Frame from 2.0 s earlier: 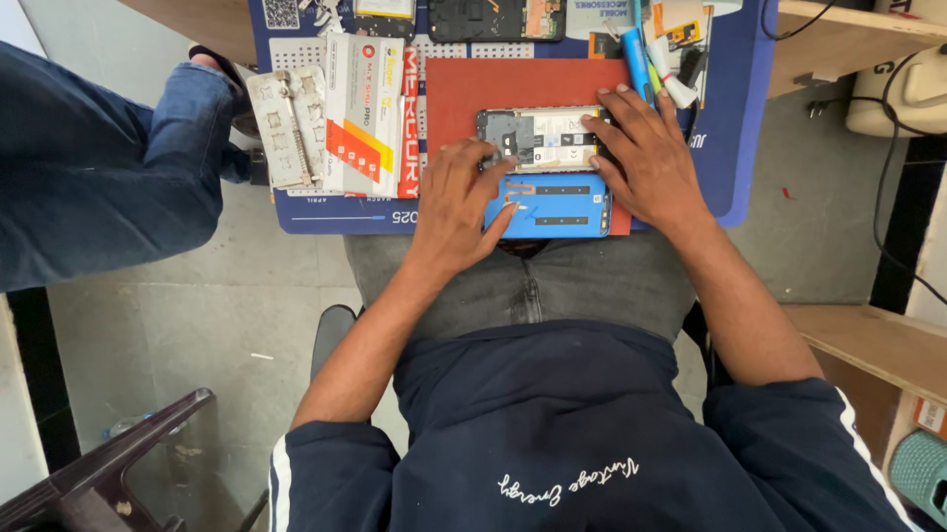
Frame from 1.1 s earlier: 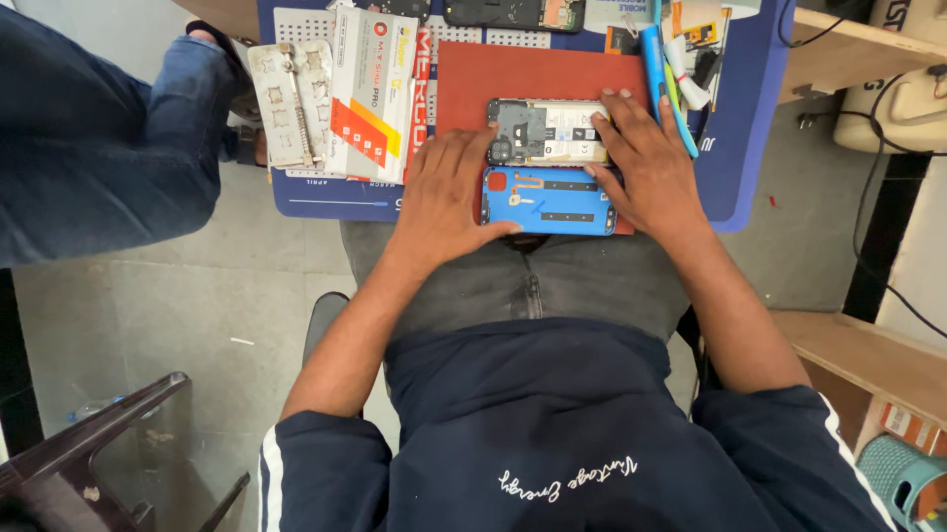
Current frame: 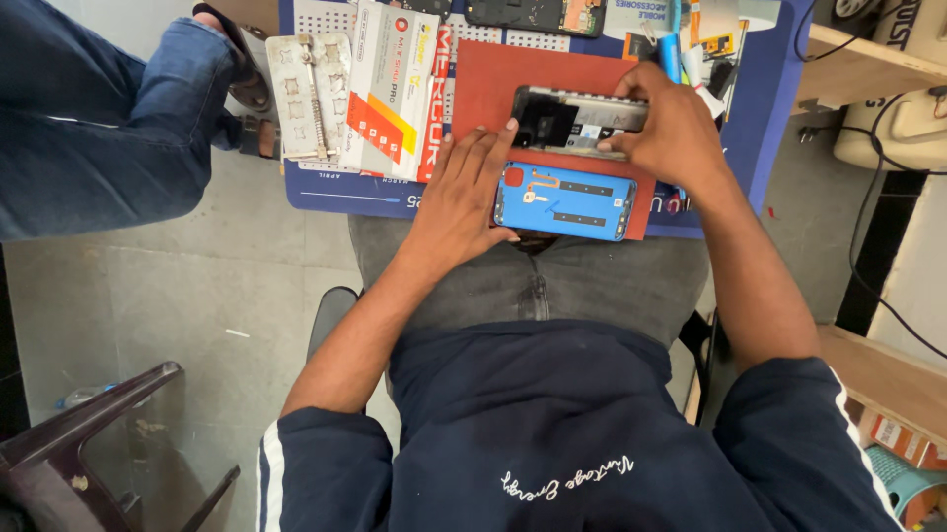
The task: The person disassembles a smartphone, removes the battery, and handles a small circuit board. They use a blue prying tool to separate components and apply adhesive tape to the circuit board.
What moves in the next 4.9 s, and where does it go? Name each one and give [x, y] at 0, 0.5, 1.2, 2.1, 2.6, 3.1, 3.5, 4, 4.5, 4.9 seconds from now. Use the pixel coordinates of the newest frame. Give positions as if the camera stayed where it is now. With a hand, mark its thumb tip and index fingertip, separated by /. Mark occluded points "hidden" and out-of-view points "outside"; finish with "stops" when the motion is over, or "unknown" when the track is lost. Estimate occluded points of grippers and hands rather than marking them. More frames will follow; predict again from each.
white packet with orange and yellow stripes: [389, 90] [407, 93] [374, 70] [492, 107] [495, 85] [444, 117] stops
white phone battery with yellow edge: hidden hidden [431, 114] hidden hidden hidden [547, 277] [508, 170] [501, 193] [504, 185]
dark phone display frame: hidden hidden hidden hidden hidden hidden [474, 138] [493, 150] [485, 165] [489, 164]
left hand: [517, 243]/[507, 123] [435, 133]/[349, 68] [403, 117]/[295, 54] [509, 148]/[446, 71] [509, 131]/[444, 58] [524, 165]/[494, 90] [433, 154]/[483, 115] [453, 150]/[501, 122] [440, 159]/[501, 134] [453, 159]/[499, 133]
right hand: [603, 149]/[629, 97] [596, 145]/[617, 92] [434, 132]/[459, 49] unknown

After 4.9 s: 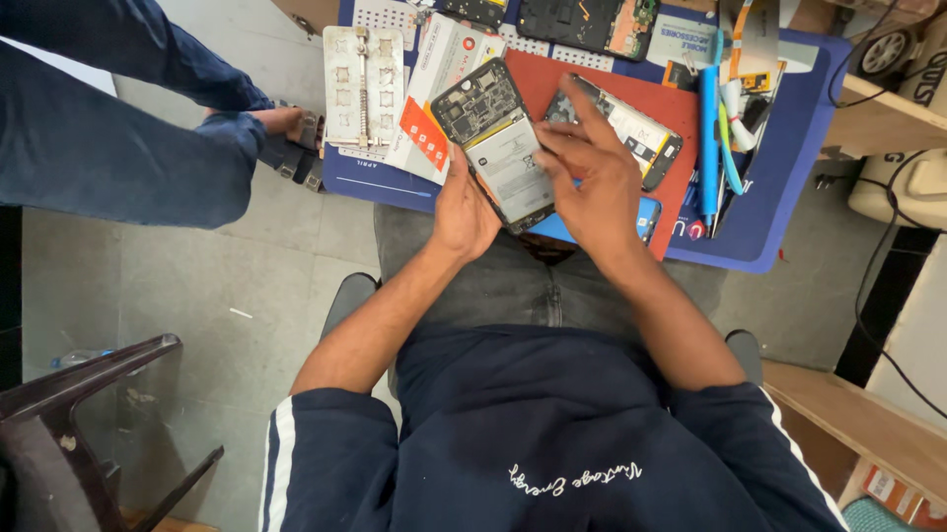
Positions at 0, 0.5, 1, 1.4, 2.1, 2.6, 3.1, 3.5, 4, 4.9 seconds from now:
white packet with orange and yellow stripes: [440, 92] [440, 92] [447, 74] [460, 97] [611, 75] [535, 109] [515, 118] [457, 97] [471, 91] [480, 102]
red and white Mercury packet: [490, 112] [490, 112] [490, 112] [477, 108] [453, 102] [459, 114] [465, 93] [489, 100] [482, 93] [493, 95]
white phone battery with yellow edge: [512, 170] [525, 165] [612, 83] [545, 117] hidden hidden hidden hidden hidden hidden
dark phone display frame: [497, 145] [514, 139] [618, 61] [552, 85] hidden hidden hidden hidden hidden hidden
left hand: [456, 135]/[511, 111] [511, 147]/[484, 100] [459, 125]/[401, 67] [440, 96]/[437, 79] [473, 126]/[411, 63] [474, 104]/[470, 74] [512, 132]/[496, 82] [450, 102]/[454, 79] [457, 89]/[461, 65] [479, 84]/[472, 61]
right hand: [543, 158]/[536, 128] [534, 166]/[536, 127] [608, 95]/[621, 50] [539, 121]/[546, 73] [590, 92]/[606, 59] [527, 117]/[536, 76] [507, 134]/[552, 46] [821, 119]/[775, 26] [820, 114]/[841, 77] [762, 117]/[773, 112]

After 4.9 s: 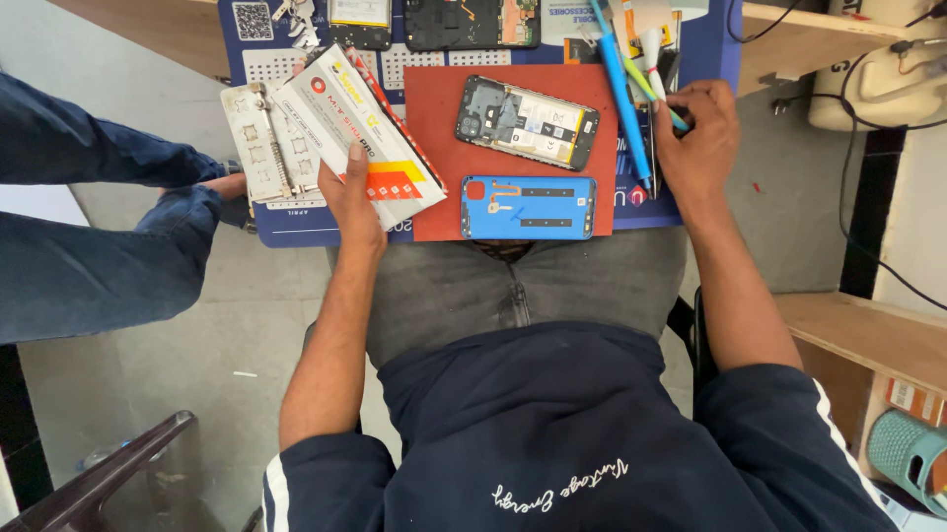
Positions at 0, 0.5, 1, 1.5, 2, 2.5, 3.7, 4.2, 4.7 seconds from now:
white packet with orange and yellow stripes: [360, 137] [361, 133] [365, 136] [367, 137] [446, 181] [368, 153] [359, 163] [525, 250] [523, 250]
red and white Mercury packet: [397, 118] [400, 118] [403, 121] [403, 121] [498, 179] [415, 149] [408, 160] [569, 269] [564, 275]
dark phone display frame: hidden hidden hidden hidden [466, 87] [395, 143] [385, 150] [580, 216] [572, 235]
thin green rubber band: hidden hidden hidden hidden [518, 247] hidden hidden hidden [590, 186]
small white bundle with red band: [651, 56] [684, 64] [649, 58] [661, 75] stops
left hand: [354, 120]/[348, 95] [354, 114]/[347, 91] [360, 121]/[353, 95] [362, 121]/[354, 97] [440, 173]/[436, 144] [354, 153]/[366, 128] [347, 164]/[353, 137] [507, 251]/[525, 221] [504, 256]/[528, 231]
right hand: [656, 91]/[664, 83] [701, 70]/[708, 75] [668, 97]/[653, 71] [671, 102]/[654, 85] [629, 151]/[628, 145] [531, 257]/[531, 244] [527, 283]/[508, 277] [567, 212]/[568, 199] [594, 186]/[595, 181]

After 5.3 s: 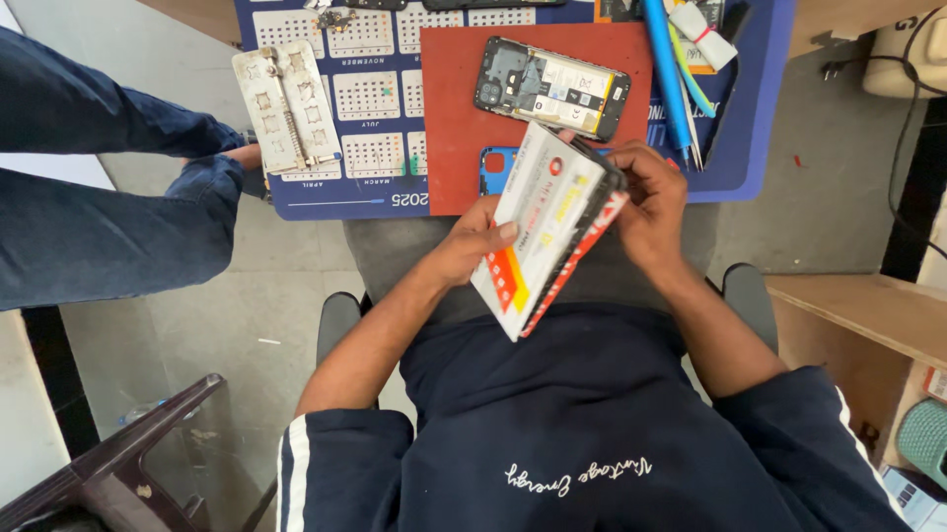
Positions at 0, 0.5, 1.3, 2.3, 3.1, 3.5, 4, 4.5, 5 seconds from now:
white packet with orange and yellow stripes: [542, 226] [528, 225] [517, 227] [520, 226] [545, 231] [520, 220] [531, 221] [470, 215] [526, 221]
red and white Mercury packet: [577, 256] [565, 254] [549, 260] [552, 265] [588, 258] [559, 253] [568, 254] [488, 261] hidden
dark phone display frame: [580, 229] [563, 233] [548, 233] [564, 220] [591, 231] [556, 221] [570, 222] [498, 208] hidden
thin green rubber band: hidden hidden hidden hidden hidden hidden hidden [698, 135] [578, 211]
left hand: [522, 222]/[551, 204] [514, 220]/[547, 206] [500, 221]/[533, 200] [504, 224]/[539, 207] [522, 228]/[549, 207] [505, 218]/[535, 197] [512, 221]/[544, 204] [454, 223]/[519, 201] [521, 246]/[521, 198]
right hand: [590, 177]/[594, 165] [612, 178]/[623, 175] [611, 184]/[616, 169] [609, 168]/[609, 166] [584, 186]/[591, 175] [595, 165]/[594, 165] [590, 177]/[587, 170] [852, 88]/[794, 135] [627, 323]/[581, 208]

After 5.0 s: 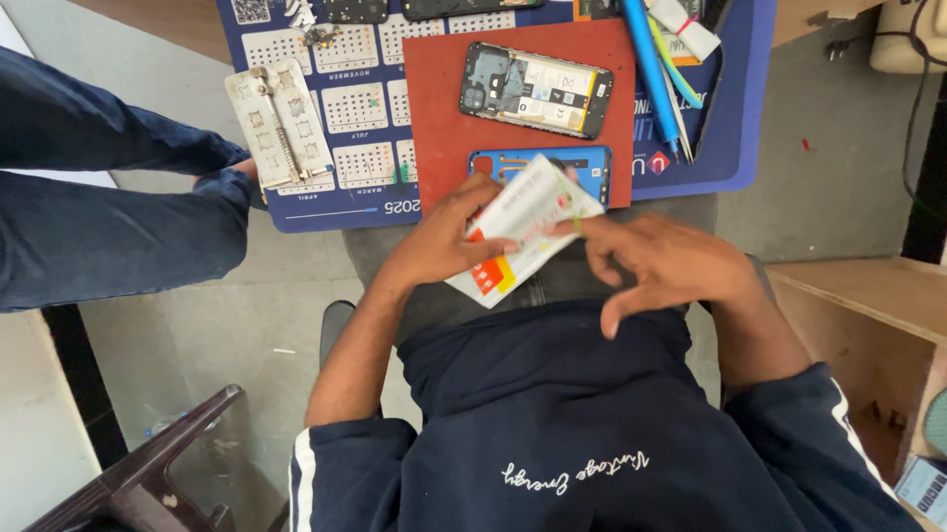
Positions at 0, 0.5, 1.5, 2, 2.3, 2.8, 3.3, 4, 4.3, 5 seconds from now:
white packet with orange and yellow stripes: [518, 232] [519, 262] [419, 180] [544, 274] [526, 286] [561, 228] [536, 264] [573, 276] [560, 275] [512, 191]
red and white Mercury packet: hidden hidden [466, 183] [533, 239] [526, 256] [544, 183] [541, 185] hidden hidden [487, 133]
thin green rubber band: [565, 222] [607, 222] [649, 195] [645, 211] [551, 260] [619, 216] [560, 286] [579, 237] [562, 252] [532, 205]
left hand: [514, 257]/[513, 210] [508, 275]/[511, 227] [413, 204]/[418, 134] [527, 292]/[534, 245] [518, 302]/[535, 253] [490, 201]/[492, 159] [518, 211]/[512, 203] [576, 219]/[566, 204] [559, 219]/[552, 205] [431, 160]/[425, 133]
right hand: [618, 328]/[569, 219] [615, 316]/[559, 229] [817, 221]/[745, 148] [670, 251]/[582, 174] [565, 289]/[538, 227] [609, 236]/[621, 175] [532, 304]/[544, 222] [557, 264]/[566, 206] [554, 261]/[553, 209] [563, 227]/[572, 169]

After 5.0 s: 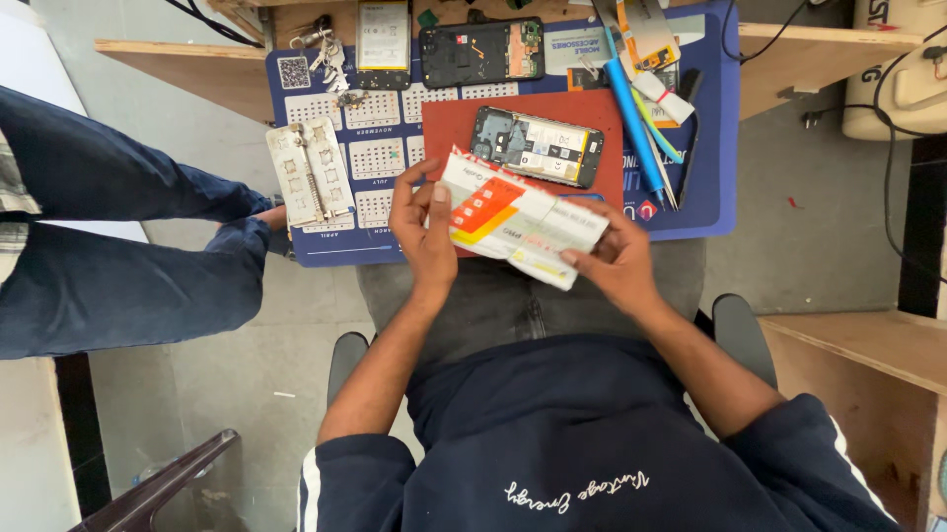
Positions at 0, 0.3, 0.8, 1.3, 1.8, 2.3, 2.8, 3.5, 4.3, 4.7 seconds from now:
white packet with orange and yellow stripes: [518, 219] [564, 243] [560, 278] [560, 264] [581, 231] [573, 214] [554, 204] [530, 192] hidden hidden
red and white Mercury packet: [496, 167] [511, 217] [521, 276] [513, 270] [537, 227] [533, 207] hidden hidden hidden hidden
thin green rubber band: [536, 232] [586, 239] [576, 261] [563, 255] [583, 228] [574, 228] [555, 214] [530, 218] hidden hidden
left hand: [445, 189]/[440, 167] [492, 202]/[527, 207] [555, 242]/[558, 240] [515, 254]/[516, 254] [558, 270]/[565, 227] [555, 257]/[546, 215] [531, 230]/[532, 201] [529, 234]/[519, 193] [468, 176]/[468, 154] [461, 164]/[460, 143]
right hand: [565, 252]/[572, 201] [622, 214]/[624, 162] [600, 228]/[589, 182] [609, 214]/[600, 171] [632, 204]/[650, 161] [581, 223]/[585, 222] [597, 224]/[598, 211] [567, 240]/[562, 178] unknown

